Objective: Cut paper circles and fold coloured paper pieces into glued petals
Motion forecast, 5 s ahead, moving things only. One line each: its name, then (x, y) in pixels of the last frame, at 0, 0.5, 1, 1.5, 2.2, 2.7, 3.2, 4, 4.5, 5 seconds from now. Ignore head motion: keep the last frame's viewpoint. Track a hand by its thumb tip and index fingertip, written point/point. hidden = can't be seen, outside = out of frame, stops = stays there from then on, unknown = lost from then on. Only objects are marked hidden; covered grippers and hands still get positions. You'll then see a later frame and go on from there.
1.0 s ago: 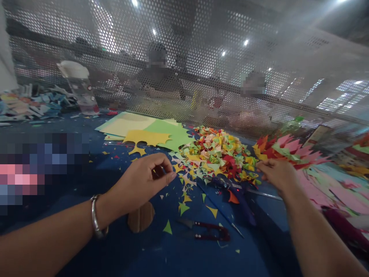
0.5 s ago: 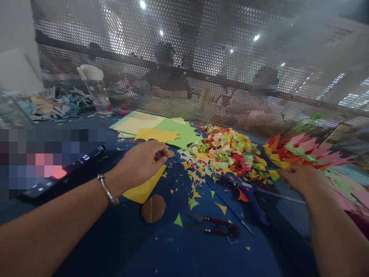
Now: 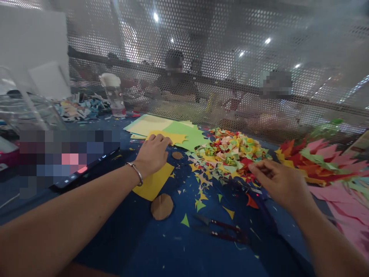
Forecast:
yellow paper sheet with scalloped cut edge: (171, 138) (176, 139) (194, 172) (222, 171) (211, 168) (218, 151) (239, 150) (182, 126) (160, 117) (184, 132)
small brown cardboard disc: (178, 155) (178, 155) (178, 155) (178, 155) (178, 155) (178, 155) (178, 155) (178, 155) (176, 155) (206, 164)
left hand: (165, 151)/(170, 144) (172, 143)/(172, 145) (199, 149)/(198, 151) (212, 182)/(219, 191) (200, 162)/(200, 158) (199, 158)/(198, 153) (213, 165)/(213, 155) unknown
right hand: (250, 166)/(253, 173) (241, 170)/(244, 178) (234, 173)/(234, 176) (240, 170)/(233, 183) (228, 178)/(226, 179) (239, 166)/(238, 171) (214, 178)/(220, 199) (235, 156)/(234, 157) (173, 156)/(179, 153) (201, 170)/(206, 162)

